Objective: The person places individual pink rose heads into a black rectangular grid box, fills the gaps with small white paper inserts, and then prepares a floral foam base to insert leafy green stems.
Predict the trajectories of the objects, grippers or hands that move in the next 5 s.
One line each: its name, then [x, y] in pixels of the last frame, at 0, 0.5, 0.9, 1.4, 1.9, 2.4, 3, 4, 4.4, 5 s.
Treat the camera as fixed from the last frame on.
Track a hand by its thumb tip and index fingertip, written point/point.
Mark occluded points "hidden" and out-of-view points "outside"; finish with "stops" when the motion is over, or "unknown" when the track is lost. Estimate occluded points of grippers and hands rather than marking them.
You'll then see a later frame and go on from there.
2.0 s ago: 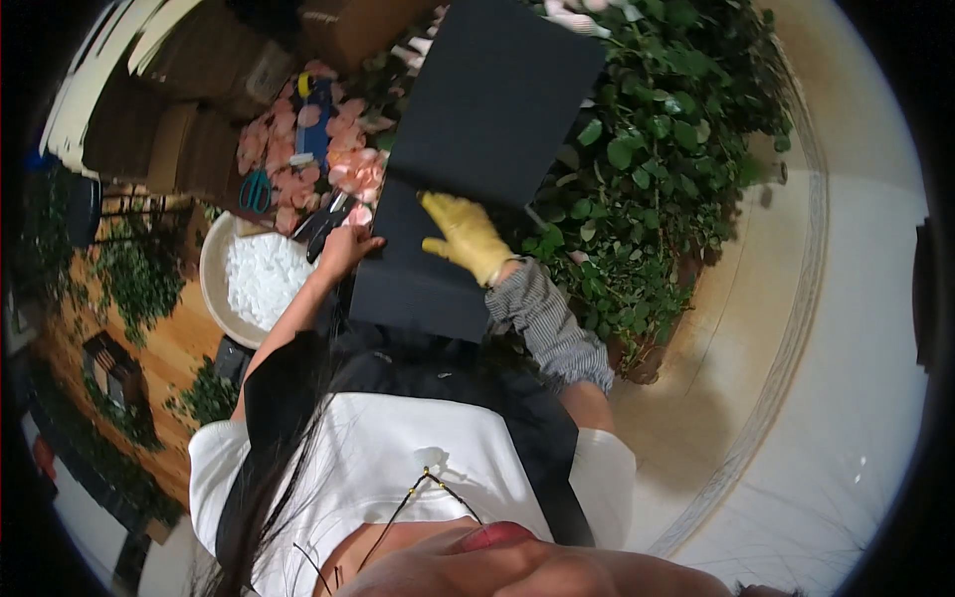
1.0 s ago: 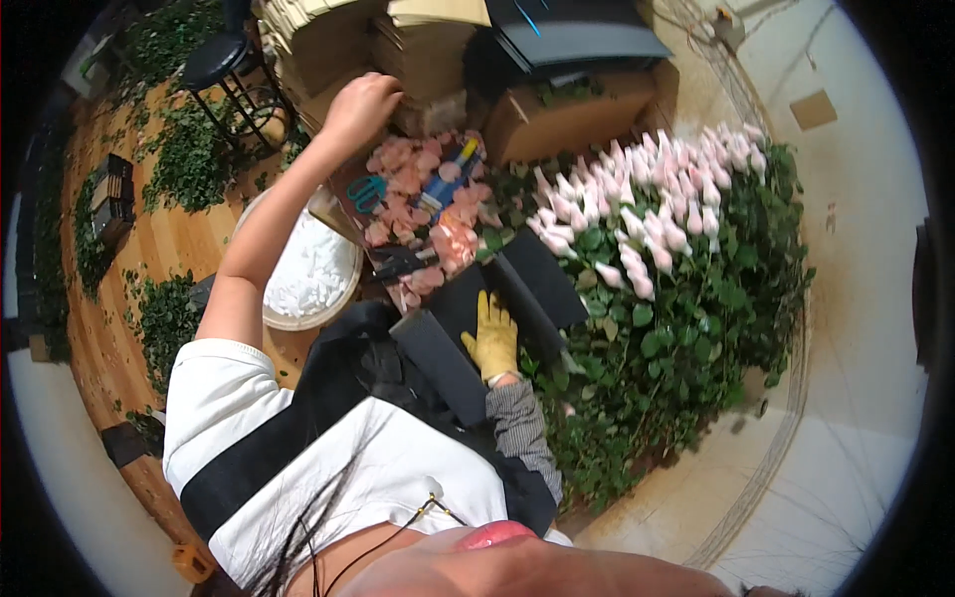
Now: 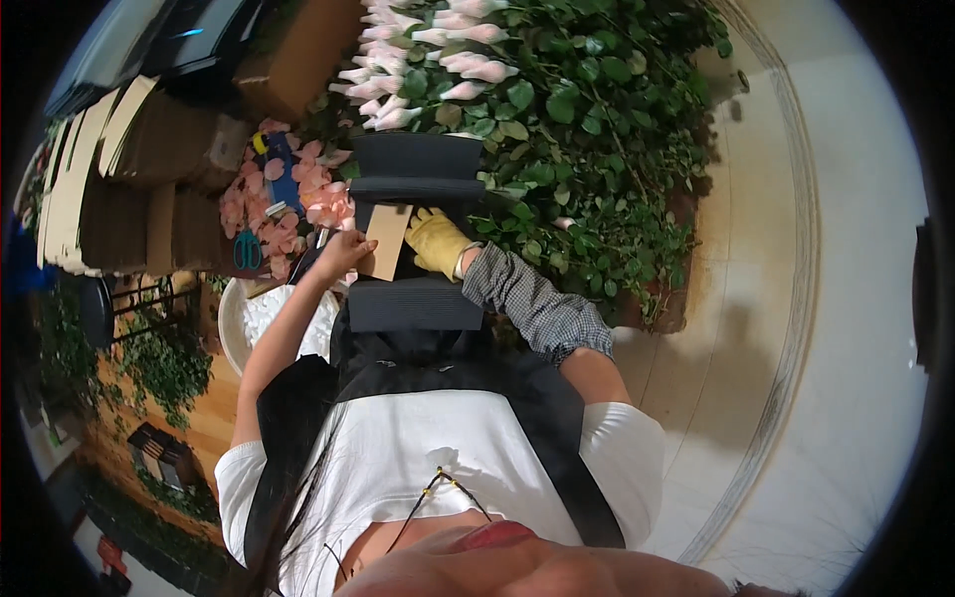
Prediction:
small brown cardboard piece: [385, 242] [406, 233] [414, 231] [416, 225] [409, 222] [423, 213] stops
long-stemmed pink rose: hidden hidden hidden [504, 265] [495, 271] [501, 278] [495, 274] [484, 273] stops
long-stemmed pink rose: hidden hidden hidden hidden hidden [514, 184] [499, 253] [490, 255] stops
long-stemmed pink rose: hidden hidden hidden hidden hidden hidden hidden hidden [597, 77] [577, 31]
left hand: [380, 241]/[374, 249] [397, 244]/[395, 242] [394, 251]/[392, 244] [385, 245]/[388, 246] [391, 274]/[394, 255] [397, 274]/[398, 261] [389, 269]/[400, 243] [389, 252]/[394, 237] stops
right hand: [425, 252]/[417, 232] [417, 243]/[404, 216] [599, 83]/[614, 73] [524, 267]/[518, 259] [607, 20]/outside [549, 187]/[540, 174] [544, 188]/[538, 164] [486, 271]/[482, 245] [589, 96]/[587, 79] [594, 61]/[594, 51]

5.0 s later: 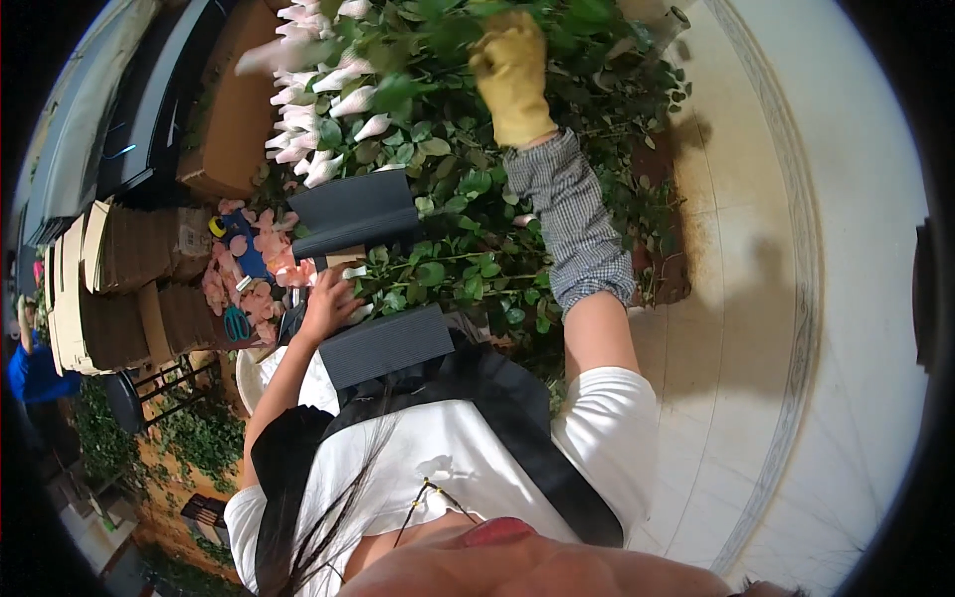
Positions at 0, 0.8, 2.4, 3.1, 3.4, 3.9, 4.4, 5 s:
long-stemmed pink rose: [455, 296] [442, 302] [442, 297] [438, 296] [432, 295] [438, 294] [434, 294] [421, 296]
long-stemmed pink rose: [455, 279] hidden hidden hidden hidden hidden [437, 272] [437, 272]
long-stemmed pink rose: [458, 261] hidden hidden hidden hidden hidden [433, 251] [433, 251]
long-stemmed pink rose: [448, 30] [462, 262] [454, 258] hidden hidden hidden [424, 231] [424, 231]
long-stemmed pink rose: hidden hidden [504, 123] [517, 103] [449, 231] [465, 237] [428, 219] [428, 219]
left hand: [357, 302]/[351, 285] [356, 299]/[348, 264] [351, 300]/[346, 263] [354, 302]/[347, 265] [361, 298]/[350, 267] [364, 299]/[354, 267] [356, 314]/[351, 317] [364, 325]/[350, 325]
right hand: [477, 52]/[472, 43] [450, 258]/[443, 251] [536, 131]/[531, 120] [600, 110]/[597, 115] [504, 242]/[497, 235] [493, 245]/[495, 224] [381, 310]/[389, 301] [390, 310]/[404, 297]

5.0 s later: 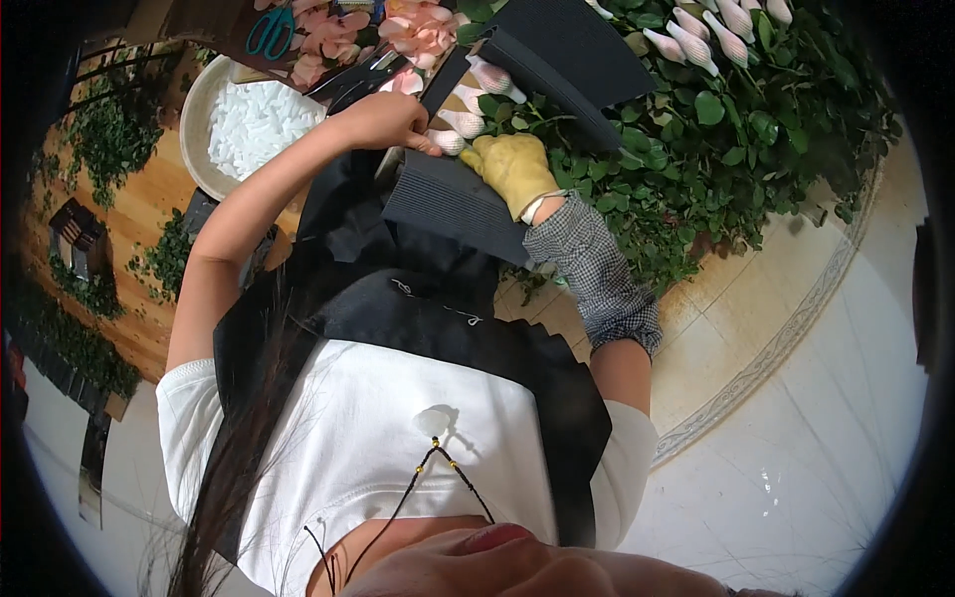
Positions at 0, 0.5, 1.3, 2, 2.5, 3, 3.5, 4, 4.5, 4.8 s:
long-stemmed pink rose: [566, 127] [566, 127] [566, 127] [566, 127] [581, 118] [581, 114] [574, 113] [565, 112] stops
white mesh bud sleeves: [445, 142] [453, 140] [456, 117] [445, 92] [478, 76] [389, 76] [489, 81] [271, 112] hidden hidden
left hand: [433, 151]/[411, 134] [438, 139]/[417, 138] [442, 104]/[437, 103] [455, 86]/[450, 90] [488, 75]/[476, 62] [415, 78]/[406, 76] [480, 85]/[477, 86] [305, 106]/[286, 89] [415, 109]/[417, 97] [423, 103]/[427, 110]
right hand: [465, 156]/[484, 152] [479, 161]/[489, 156] [489, 141]/[507, 138] [503, 119]/[520, 121] [515, 110]/[531, 105] [519, 112]/[530, 111] [537, 110]/[535, 119] [520, 111]/[535, 99] [530, 114]/[531, 114] [521, 119]/[531, 106]

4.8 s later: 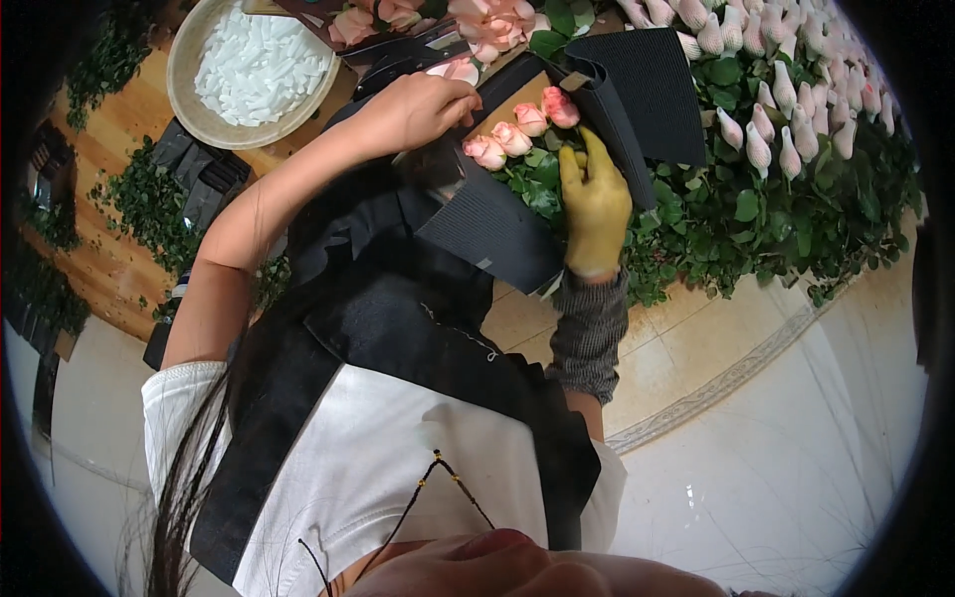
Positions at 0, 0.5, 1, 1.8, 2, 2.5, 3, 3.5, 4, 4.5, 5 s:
black corrugated wrapping sheet: [549, 149] [549, 149] [549, 149] [549, 149] [549, 149] [549, 149] [549, 149] [549, 149] [549, 149] [569, 152] [577, 142]
long-stemmed pink rose: [577, 185] [567, 203] [573, 192] [556, 187] [557, 189] [558, 188] [568, 194] [568, 194] [568, 194] hidden hidden
long-stemmed pink rose: [597, 167] [597, 167] [597, 167] [597, 167] [597, 167] [584, 180] [582, 176] [579, 173] [577, 171] hidden hidden
long-stemmed pink rose: [618, 149] [618, 149] [618, 149] [618, 149] [618, 149] [618, 149] [591, 160] [599, 168] [600, 162] hidden hidden
long-stemmed pink rose: [628, 163] [622, 174] [622, 174] [622, 174] [622, 174] [604, 168] [604, 157] [610, 154] [601, 147] [595, 163] [595, 163]
left hand: [473, 103]/[472, 108] [482, 122]/[483, 125] [482, 162]/[486, 120] [474, 129]/[475, 107] [481, 153]/[501, 133] [475, 152]/[491, 132] [529, 112]/[535, 70] [533, 115]/[528, 77] [515, 98]/[509, 99] [513, 129]/[503, 117] [513, 129]/[498, 118]
right hand: [569, 151]/[580, 138] [507, 178]/[520, 178] [511, 177]/[525, 183] [491, 163]/[514, 148] [503, 158]/[520, 149] [532, 130]/[550, 118] [531, 136]/[549, 111] [553, 135]/[570, 113] [531, 116]/[544, 108] [657, 166]/[678, 157] [655, 178]/[662, 159]

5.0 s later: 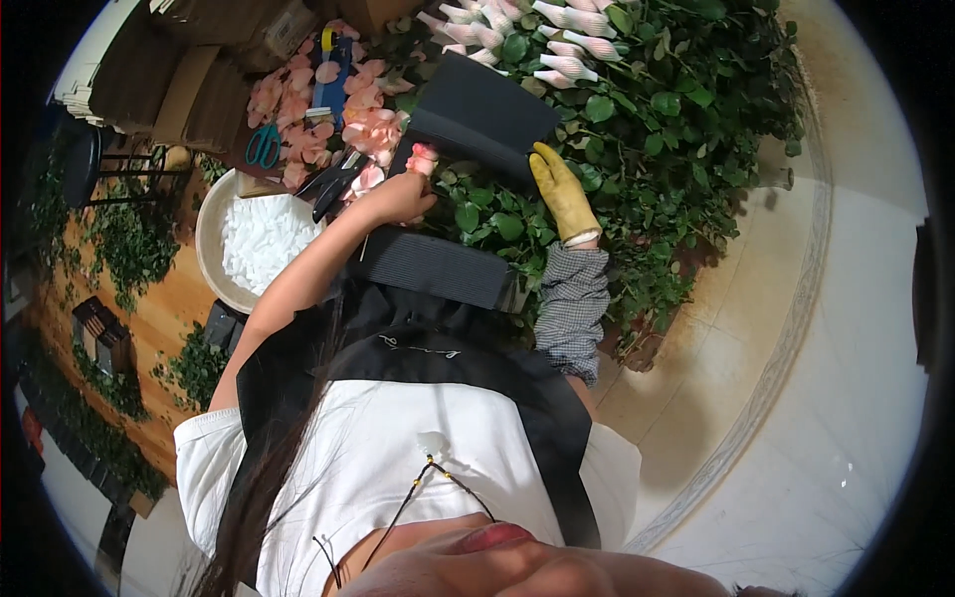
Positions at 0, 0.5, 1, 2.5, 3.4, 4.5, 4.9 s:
black corrugated wrapping sheet: [463, 176] [459, 161] [456, 217] [443, 217] [451, 192] stops
long-stemmed pink rose: hidden hidden hidden hidden hidden [562, 231] [508, 256]
left hand: [430, 201]/[420, 201] [426, 199]/[418, 198] [415, 200]/[418, 199] [409, 189]/[387, 187] [402, 209]/[394, 197] [409, 170]/[407, 177] [403, 223]/[409, 208]
right hand: [534, 159]/[541, 146] [578, 142]/[581, 124] [445, 185]/[438, 160] [422, 210]/[425, 165] [520, 178]/[513, 152] [610, 258]/[606, 245] [562, 237]/[567, 209]

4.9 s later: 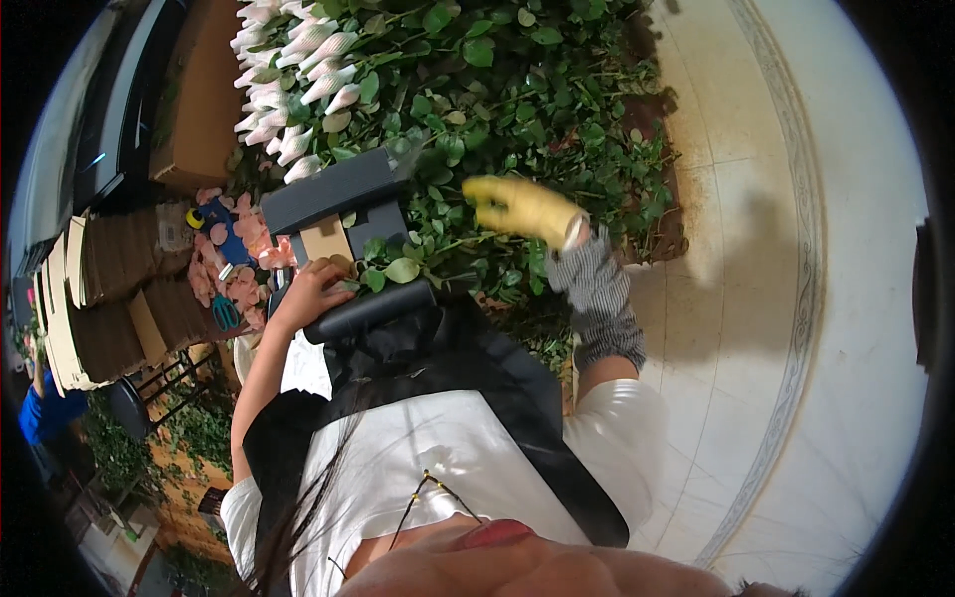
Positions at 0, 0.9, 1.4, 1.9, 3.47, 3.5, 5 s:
long-stemmed pink rose: [455, 254] [446, 250] [435, 254] [448, 267] [450, 267] [450, 263] [450, 257]
long-stemmed pink rose: hidden [408, 132] [435, 222] [446, 241] [450, 246] [450, 242] [448, 231]
left hand: [348, 292]/[346, 276] [348, 282]/[347, 267] [345, 276]/[343, 265] [340, 293]/[337, 258] [339, 276]/[337, 256] [339, 276]/[336, 257] [340, 275]/[325, 242]
right hand: [480, 205]/[469, 176] [483, 127]/[447, 100] [481, 228]/[451, 217] [460, 196]/[449, 166] [498, 129]/[492, 116] [504, 123]/[498, 110] [486, 13]/outside

